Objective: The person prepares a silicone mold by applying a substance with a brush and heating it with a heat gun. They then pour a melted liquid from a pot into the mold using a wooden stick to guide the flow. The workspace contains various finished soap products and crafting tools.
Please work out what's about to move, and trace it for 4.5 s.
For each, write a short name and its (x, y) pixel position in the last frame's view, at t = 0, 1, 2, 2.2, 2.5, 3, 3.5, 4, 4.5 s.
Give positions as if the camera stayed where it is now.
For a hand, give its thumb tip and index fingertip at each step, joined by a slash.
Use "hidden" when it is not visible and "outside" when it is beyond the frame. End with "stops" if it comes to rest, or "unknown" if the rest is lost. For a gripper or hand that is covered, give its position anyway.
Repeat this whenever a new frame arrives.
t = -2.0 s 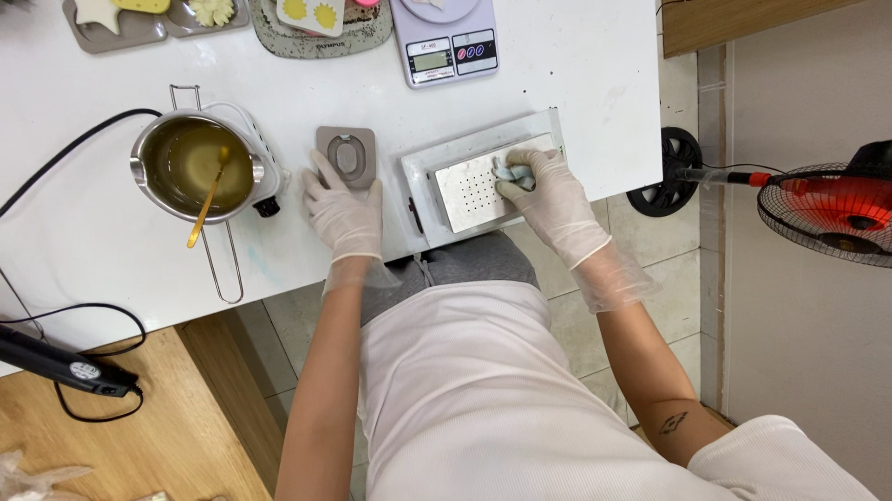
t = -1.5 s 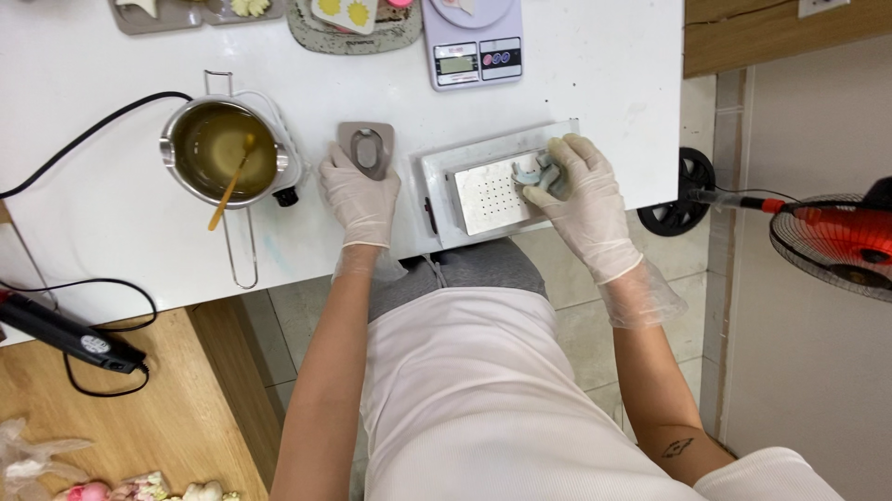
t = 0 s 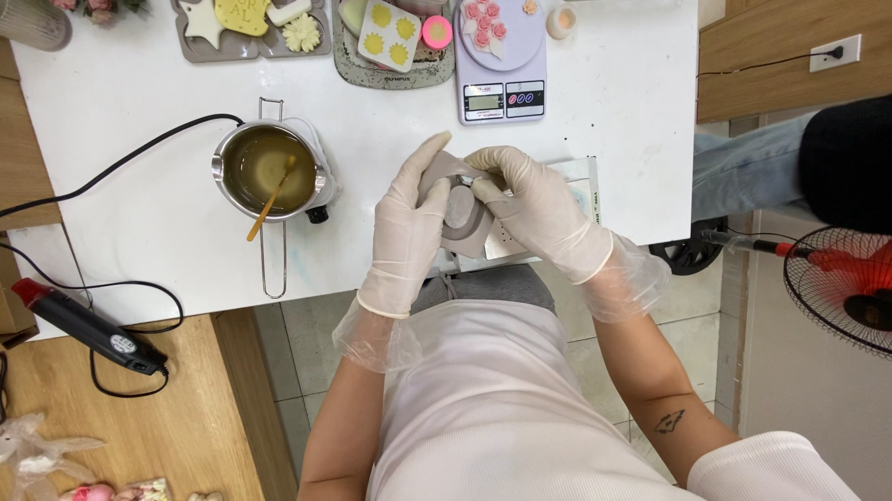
gray silicone mold with oval cavity: (457, 207) (445, 233) (457, 234) (455, 231) (462, 223) (478, 223) (483, 213) (485, 212) (519, 205)
left hand: (445, 184)/(441, 133) (437, 212)/(441, 165) (436, 217)/(452, 172) (434, 217)/(450, 172) (439, 209)/(453, 170) (463, 216)/(462, 196) (465, 210)/(446, 182) (466, 212)/(444, 183) (504, 205)/(494, 177)
right hand: (471, 183)/(470, 160) (460, 204)/(461, 194) (452, 212)/(460, 181) (469, 201)/(463, 181) (480, 197)/(472, 171) (576, 200)/(585, 181) (514, 222)/(536, 171) (534, 187)/(550, 175) (519, 202)/(539, 188)

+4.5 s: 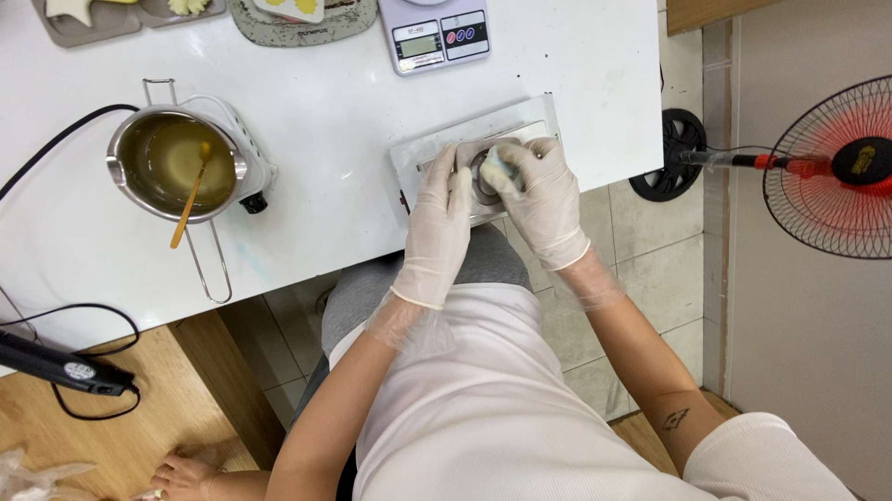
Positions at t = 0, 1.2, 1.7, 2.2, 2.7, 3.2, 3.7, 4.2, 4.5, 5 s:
gray silicone mold with oval cavity: (485, 175) (510, 187) (511, 161) stops
bunch of pale blue soap scraps: (503, 168) (507, 188) (516, 161) stops
crumpled white tissue: hidden hidden outside outside outside (426, 49) (424, 85) (438, 67) (405, 99) (402, 80)
left hand: (469, 177)/(454, 146) (383, 215)/(373, 190) (373, 219)/(369, 199) (378, 228)/(372, 216) (394, 216)/(388, 203) (404, 225)/(394, 214) (388, 233)/(382, 222) (366, 258)/(362, 248) (362, 264)/(355, 252) (361, 267)/(352, 256)
right hand: (485, 171)/(505, 152) (505, 199)/(551, 139) (511, 2)/outside outside outside (436, 55)/(436, 50) (433, 94)/(435, 92) (444, 72)/(450, 67) (421, 106)/(428, 101) (419, 84)/(413, 81)

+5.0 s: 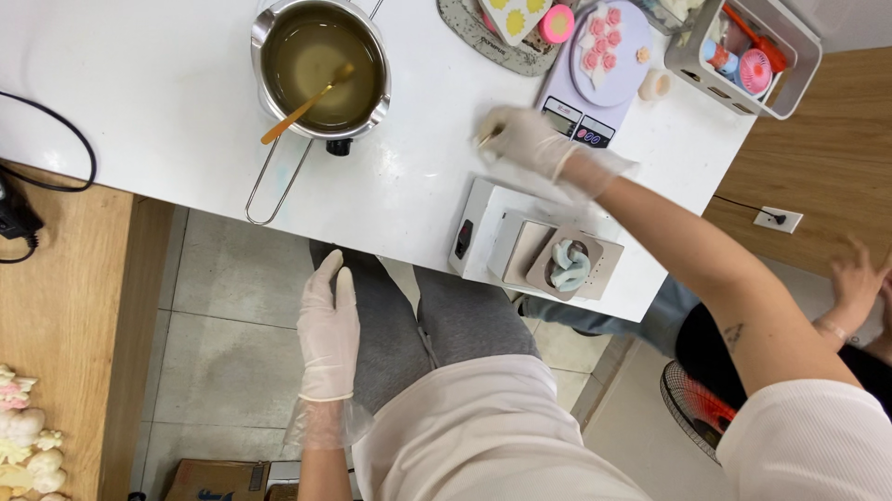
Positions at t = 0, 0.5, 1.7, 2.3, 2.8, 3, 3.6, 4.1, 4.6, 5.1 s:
crumpled white tissue: (486, 139) (519, 128) (484, 133) (480, 170) (486, 76) (482, 75) (451, 34) (352, 162) (392, 151) (225, 179)
left hand: (347, 276)/(340, 259) (350, 275)/(343, 259) (376, 276)/(366, 262) (378, 276)/(365, 262) (369, 281)/(359, 264) (350, 282)/(340, 262) (241, 290)/(239, 271) (243, 294)/(242, 275) (235, 308)/(230, 288) (242, 314)/(236, 295)
right hand: (491, 150)/(487, 145) (526, 147)/(510, 148) (483, 156)/(476, 155) (478, 185)/(468, 184) (484, 82)/(487, 77) (476, 76)/(485, 77) (450, 37)/(454, 32) (360, 177)/(341, 175) (392, 151)/(395, 147) (231, 188)/(230, 180)

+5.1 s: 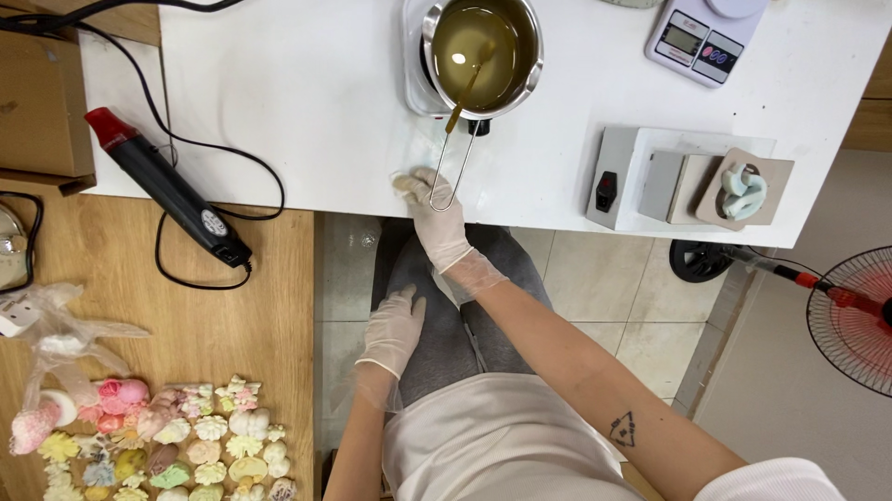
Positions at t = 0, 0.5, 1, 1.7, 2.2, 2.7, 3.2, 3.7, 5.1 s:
crumpled white tissue: (410, 185) (447, 174) (444, 198) (425, 218) (576, 270) outside outside outside hidden
left hand: (420, 301)/(408, 287) (416, 298)/(405, 289) (416, 308)/(399, 296) (418, 310)/(401, 294) (446, 276)/(433, 263) (586, 244)/(549, 250) outside outside (503, 263)/(480, 218)
right hand: (404, 193)/(401, 186) (447, 189)/(447, 173) (457, 216)/(432, 193) (445, 228)/(414, 215) (591, 270)/(585, 250) outside outside outside unknown

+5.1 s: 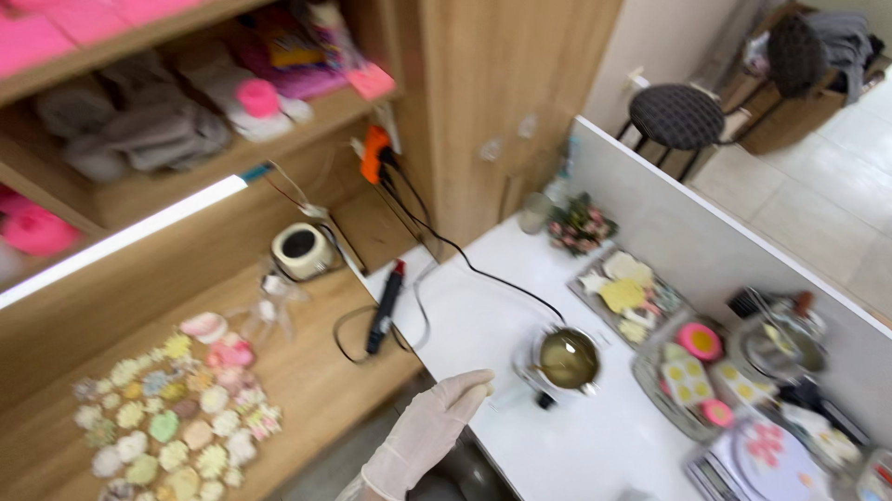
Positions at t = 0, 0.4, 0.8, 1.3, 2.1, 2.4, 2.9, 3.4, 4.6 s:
gray silicone mold with hexagonal cavity: (160, 122) (160, 122) (160, 122) (164, 104) (435, 346) (529, 367) (450, 342) stops
black heat gun with red nozzle: (386, 306) (386, 306) (386, 306) (386, 306) (386, 306) (386, 306) (386, 306) (396, 309) (390, 332)
left hand: (481, 401)/(487, 387) (294, 319)/(304, 303) (275, 326)/(291, 316) (343, 338)/(358, 329) (400, 299)/(457, 310) (496, 341)/(527, 348) (444, 330)/(436, 333) (399, 337)/(381, 338) (362, 385)/(374, 373)

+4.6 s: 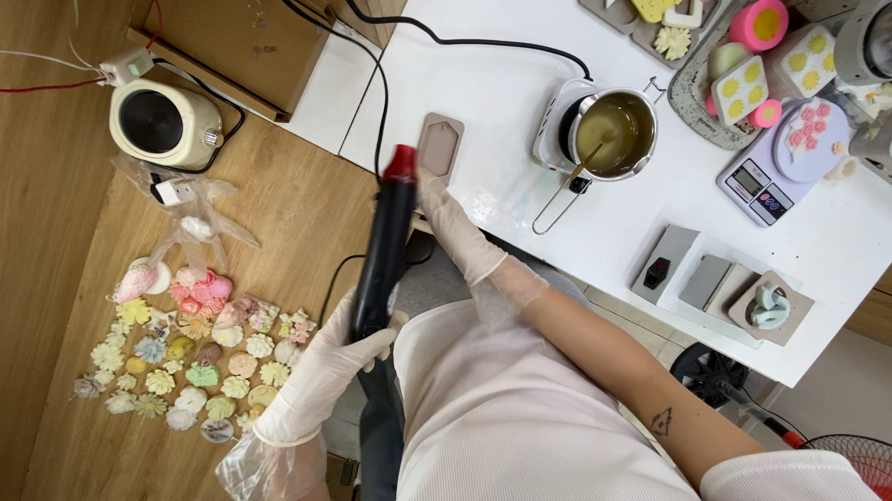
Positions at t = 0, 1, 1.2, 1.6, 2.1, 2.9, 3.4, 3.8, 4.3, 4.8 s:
black heat gun with red nozzle: (385, 248) (459, 230) (456, 223) (456, 220) (448, 221) (430, 231) (426, 223) (432, 216) (431, 221) (461, 218)
left hand: (392, 329)/(389, 290) (429, 180)/(417, 179) (396, 187)/(377, 200) (389, 179)/(359, 183) (385, 182)/(351, 154) (370, 192)/(343, 142) (347, 204)/(338, 139) stops
right hand: (418, 170)/(387, 182) (449, 179)/(435, 208) (450, 176)/(437, 204) (452, 169)/(439, 196) (442, 172)/(431, 199) (415, 181)/(414, 203) (410, 173)/(410, 195) (418, 172)/(419, 193) (418, 176)/(415, 200) (451, 175)/(444, 202)

